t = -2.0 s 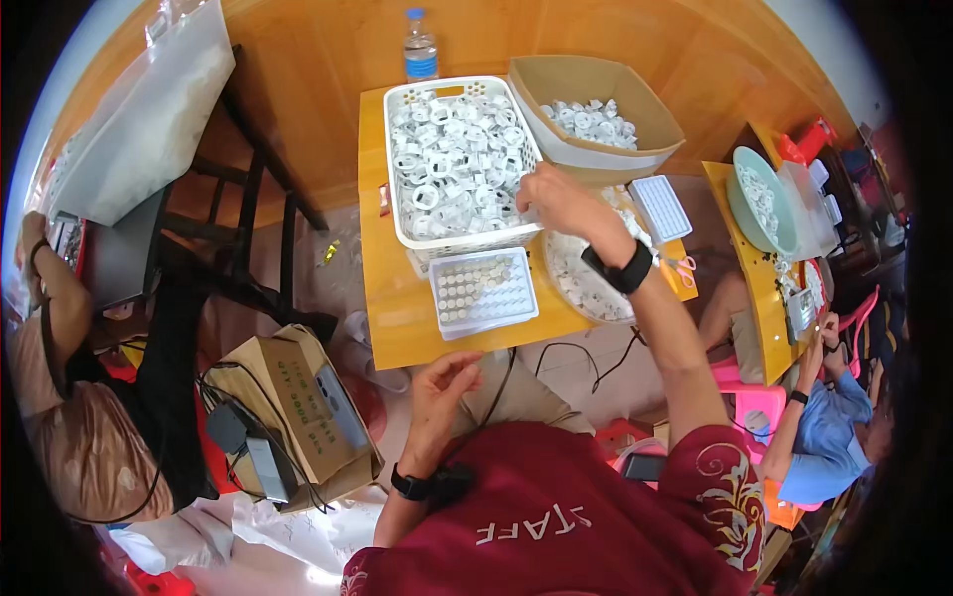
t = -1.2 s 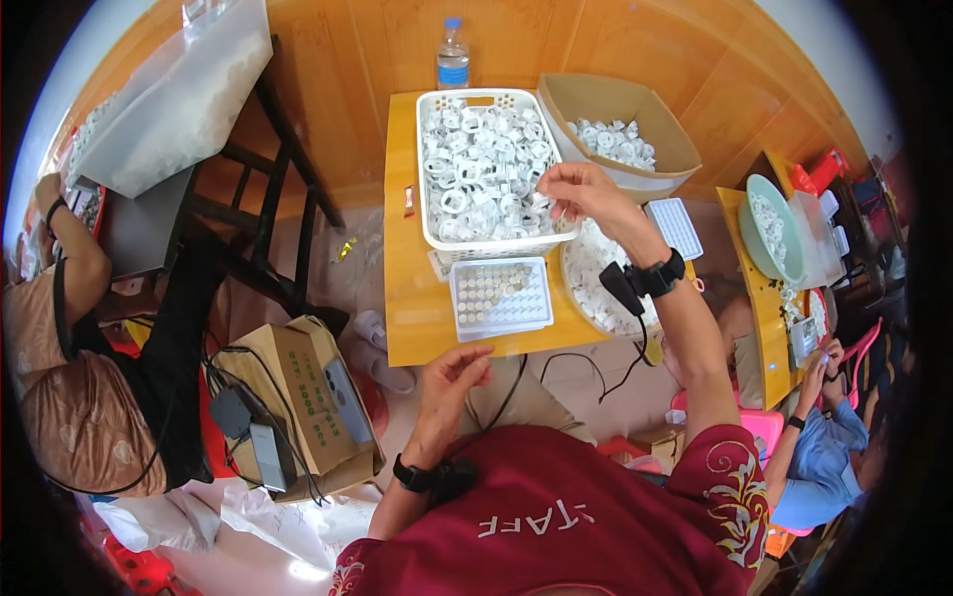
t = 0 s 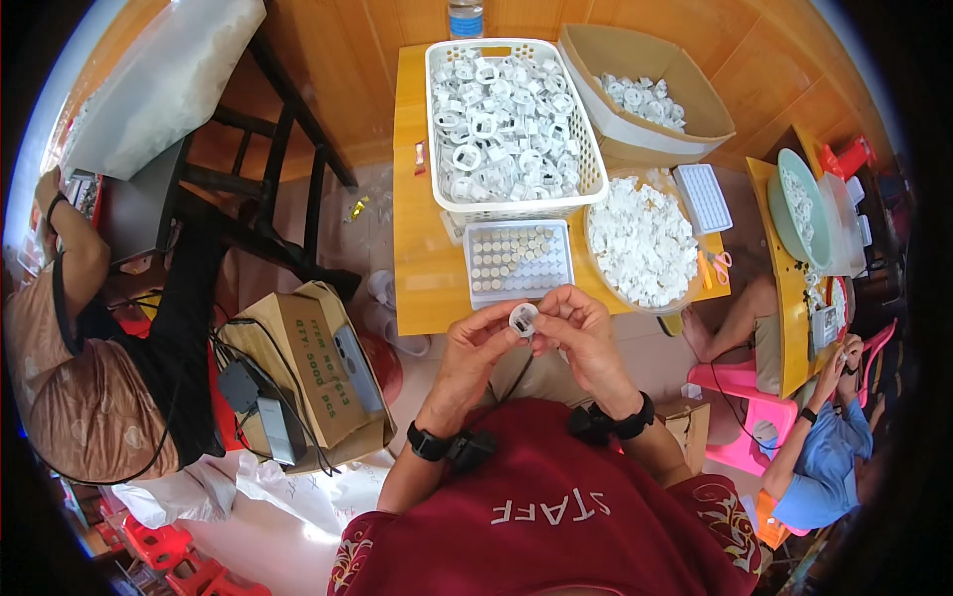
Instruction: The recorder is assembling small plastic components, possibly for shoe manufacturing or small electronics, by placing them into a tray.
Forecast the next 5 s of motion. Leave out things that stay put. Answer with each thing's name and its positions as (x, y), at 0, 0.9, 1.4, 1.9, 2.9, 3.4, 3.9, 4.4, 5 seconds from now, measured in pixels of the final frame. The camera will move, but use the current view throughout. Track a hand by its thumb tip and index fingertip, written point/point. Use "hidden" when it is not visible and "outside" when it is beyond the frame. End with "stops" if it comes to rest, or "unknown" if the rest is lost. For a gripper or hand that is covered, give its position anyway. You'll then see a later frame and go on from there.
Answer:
silver button battery: hidden (541, 238) (515, 319) (512, 321) hidden hidden hidden hidden hidden
silver button battery: hidden hidden hidden hidden (536, 252) (512, 321) (510, 324) hidden hidden
left hand: (517, 334)/(520, 303) (487, 318)/(500, 298) (497, 321)/(508, 302) (503, 322)/(510, 303) (491, 322)/(503, 306) (492, 319)/(504, 303) (499, 321)/(508, 307) (505, 319)/(514, 307) (517, 331)/(526, 317)
right hand: (541, 316)/(538, 312) (554, 245)/(552, 240) (531, 322)/(527, 315) (531, 324)/(527, 311) (551, 258)/(549, 251) (529, 319)/(524, 313) (527, 328)/(522, 322) (530, 325)/(527, 316) (535, 332)/(543, 323)

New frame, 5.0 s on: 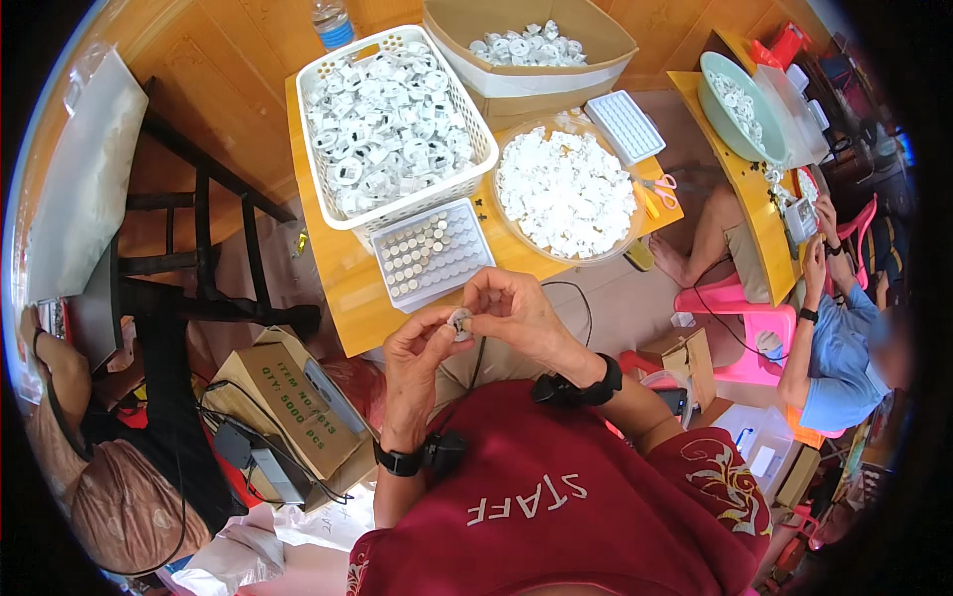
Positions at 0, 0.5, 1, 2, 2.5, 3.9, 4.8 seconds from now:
round white plastic housing: (460, 323) (485, 322) (475, 322) (477, 322) (476, 325) (473, 324) (467, 324)
small white plastic cover: hidden hidden (597, 224) (569, 237) (483, 324) (474, 324) (468, 322)
left hand: (447, 325)/(454, 307) (470, 322)/(479, 306) (453, 320)/(466, 304) (454, 324)/(464, 308) (458, 324)/(470, 307) (466, 323)/(468, 308) (470, 324)/(468, 315)
right hand: (465, 321)/(470, 310) (491, 318)/(496, 304) (601, 229)/(603, 216) (574, 236)/(569, 223) (496, 320)/(486, 311) (488, 319)/(491, 304) (479, 323)/(480, 316)

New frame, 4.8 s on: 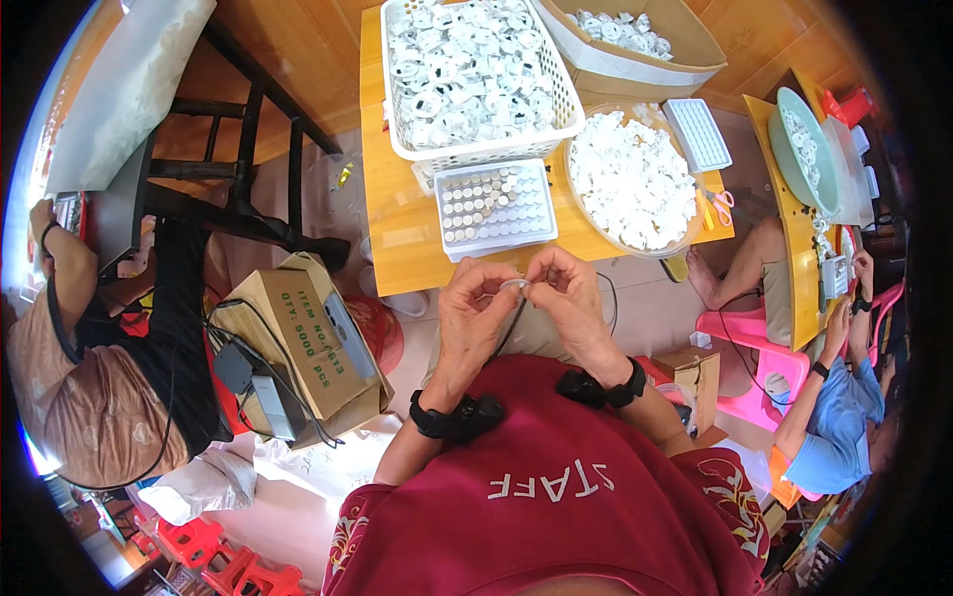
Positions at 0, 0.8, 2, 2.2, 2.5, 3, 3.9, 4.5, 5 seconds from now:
left hand: (518, 287)/(518, 277) (504, 276)/(507, 265) (516, 282)/(519, 258) (507, 282)/(510, 263) (507, 275)/(511, 251) (466, 282)/(475, 251) unknown
right hand: (528, 288)/(531, 282) (522, 284)/(526, 268) (533, 278)/(532, 263) (529, 280)/(530, 265) (530, 274)/(531, 258) (686, 38)/(681, 30) unknown

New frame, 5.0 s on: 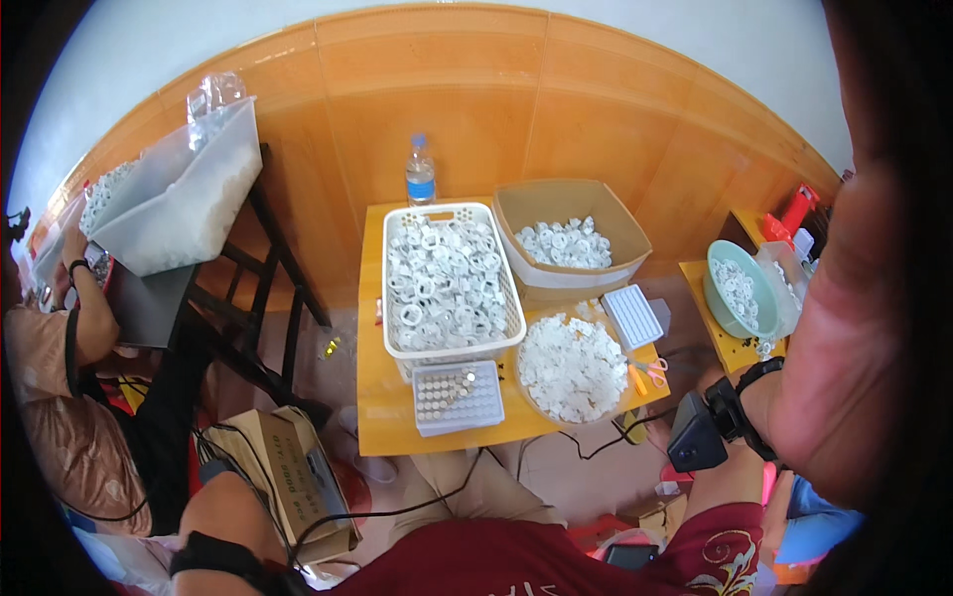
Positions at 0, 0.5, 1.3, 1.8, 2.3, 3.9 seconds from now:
round white plastic housing: hidden hidden hidden (422, 315) (423, 452) (443, 431)
right hand: (777, 333)/(811, 221) (582, 272)/(562, 63) (445, 269)/(434, 231) (425, 317)/(428, 306) (431, 441)/(424, 435) (480, 412)/(475, 404)

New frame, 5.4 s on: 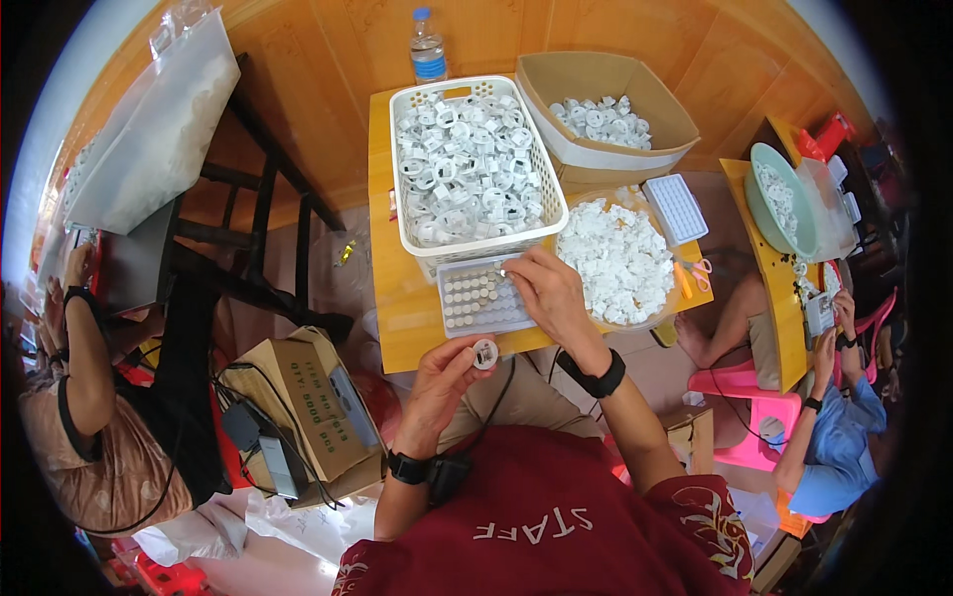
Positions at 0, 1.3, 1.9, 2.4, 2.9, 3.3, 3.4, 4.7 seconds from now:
round white plastic housing: (484, 353) (491, 354) (485, 352) (489, 349) (501, 353) (497, 355) (497, 355) (500, 365)
small white plastic cover: hidden hidden hidden hidden hidden (628, 276) (627, 277) (511, 364)
silver button battery: (503, 273) (492, 351) (487, 351) hidden hidden hidden hidden hidden
left hand: (469, 349)/(485, 335) (475, 348)/(490, 335) (474, 349)/(489, 336) (477, 342)/(491, 329) (491, 349)/(503, 335) (480, 349)/(495, 338) (481, 350)/(496, 340) (484, 355)/(502, 347)
right hand: (518, 275)/(514, 267) (510, 352)/(503, 342) (502, 354)/(497, 343) (507, 350)/(501, 339) (508, 345)/(513, 337) (622, 284)/(627, 271) (625, 289)/(631, 271) (524, 363)/(513, 352)

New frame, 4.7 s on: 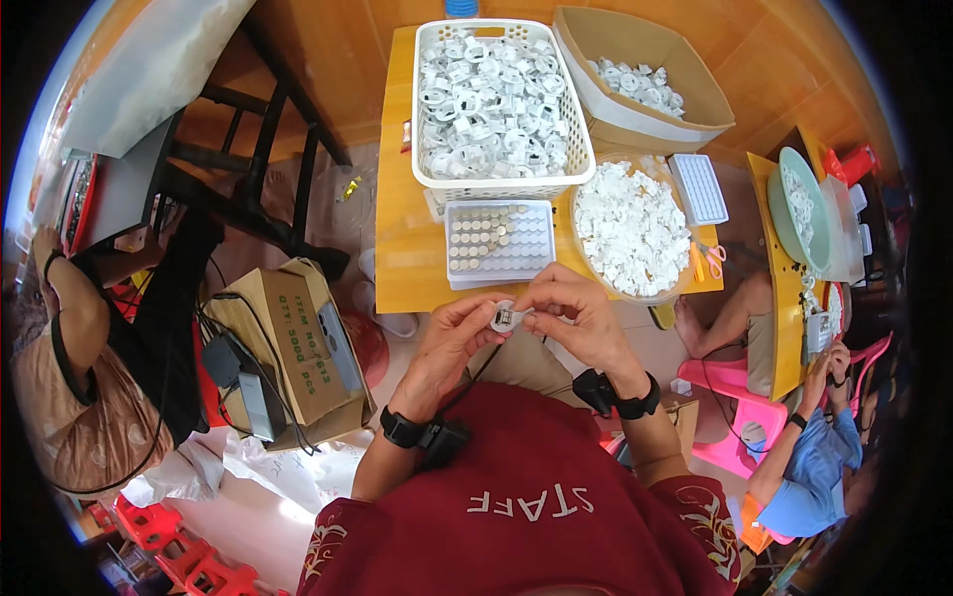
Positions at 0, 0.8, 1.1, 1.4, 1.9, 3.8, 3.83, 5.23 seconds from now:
round white plastic housing: (503, 317) (504, 320) (503, 316) (511, 312) (508, 309) (525, 301) (525, 300) hidden
left hand: (487, 304)/(507, 299) (496, 304)/(516, 299) (505, 315)/(516, 301) (506, 310)/(517, 297) (509, 311)/(514, 296) (505, 318)/(519, 290) (505, 317)/(519, 290) (461, 314)/(471, 298)
right hand: (530, 319)/(521, 305) (523, 319)/(512, 308) (519, 319)/(516, 304) (525, 313)/(532, 299) (518, 312)/(524, 307) (531, 307)/(531, 296) (531, 307)/(531, 295) (576, 128)/(565, 115)

